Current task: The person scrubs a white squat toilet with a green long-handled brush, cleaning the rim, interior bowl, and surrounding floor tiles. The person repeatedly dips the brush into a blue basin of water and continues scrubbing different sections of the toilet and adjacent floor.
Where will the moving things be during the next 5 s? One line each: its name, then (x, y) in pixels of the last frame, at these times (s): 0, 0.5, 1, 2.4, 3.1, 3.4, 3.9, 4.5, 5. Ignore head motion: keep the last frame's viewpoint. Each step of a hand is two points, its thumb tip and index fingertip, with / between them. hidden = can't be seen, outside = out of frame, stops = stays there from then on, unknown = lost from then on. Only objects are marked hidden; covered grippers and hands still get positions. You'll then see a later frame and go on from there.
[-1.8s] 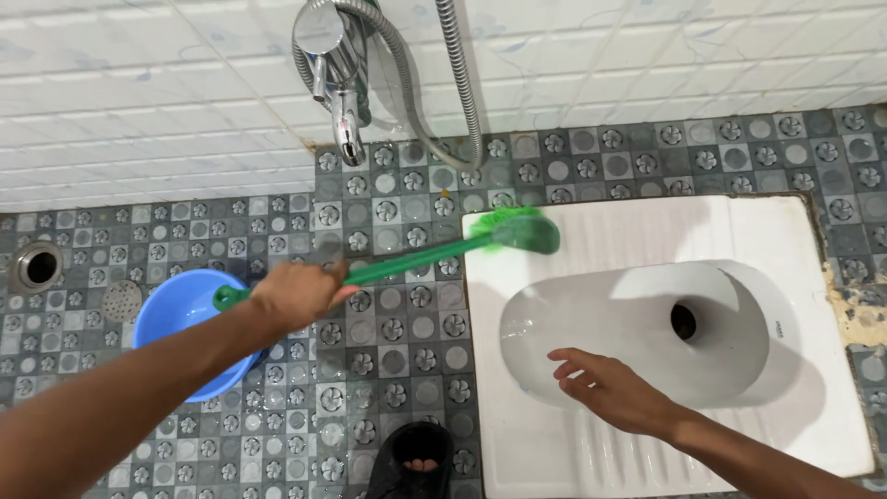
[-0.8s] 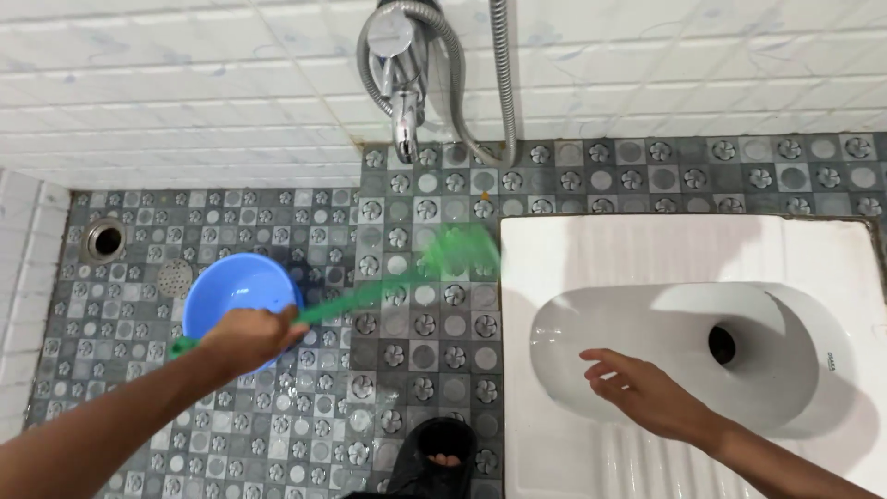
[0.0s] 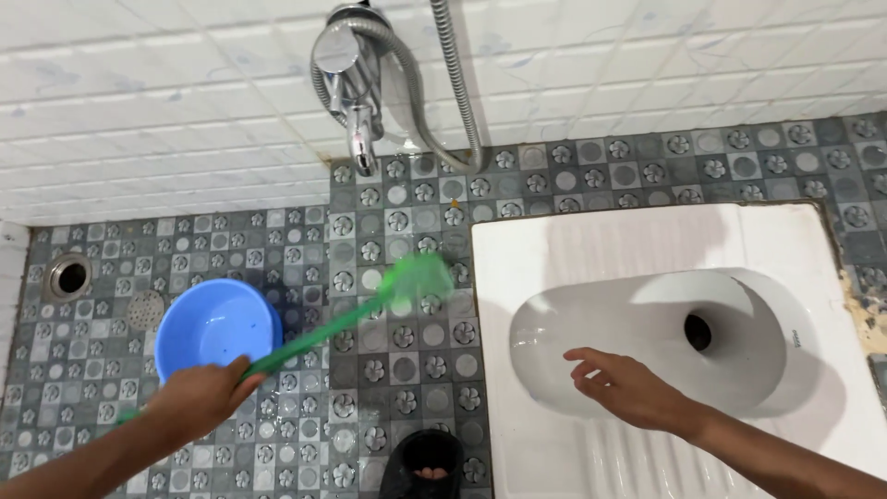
green long-handled toilet brush: (308, 341) (588, 319) (578, 367) (882, 388) (625, 374) (840, 386) (873, 380) (753, 353) (784, 351)
left hand: (273, 374)/(257, 374) (552, 370)/(548, 361) (479, 407)/(443, 387) (519, 451)/(500, 422) (531, 439)/(511, 409) (522, 431)/(502, 402) (514, 424)/(494, 396) (524, 431)/(505, 400) (527, 411)/(511, 385)
right hand: (579, 377)/(566, 360) (584, 331)/(577, 341) (642, 387)/(643, 372) (833, 404)/(844, 415) (686, 405)/(693, 409) (799, 399)/(804, 418) (828, 393)/(829, 419) (747, 382)/(751, 386) (767, 381)/(777, 391)

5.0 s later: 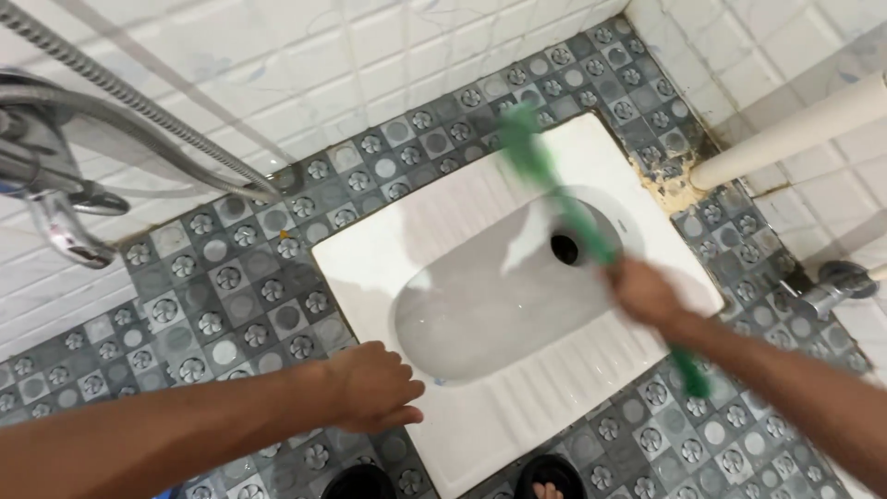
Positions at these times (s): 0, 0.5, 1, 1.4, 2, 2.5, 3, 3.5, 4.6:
green long-handled toilet brush: (599, 245) (666, 247) (711, 285) (681, 255) (655, 202) (618, 243) (652, 264) (581, 330) (545, 353)
right hand: (598, 275)/(608, 279) (667, 265)/(683, 278) (733, 296)/(758, 296) (706, 267)/(695, 250) (733, 200)/(686, 180) (656, 255)/(665, 251) (694, 274)/(713, 295) (664, 352)/(627, 317) (628, 376)/(604, 344)

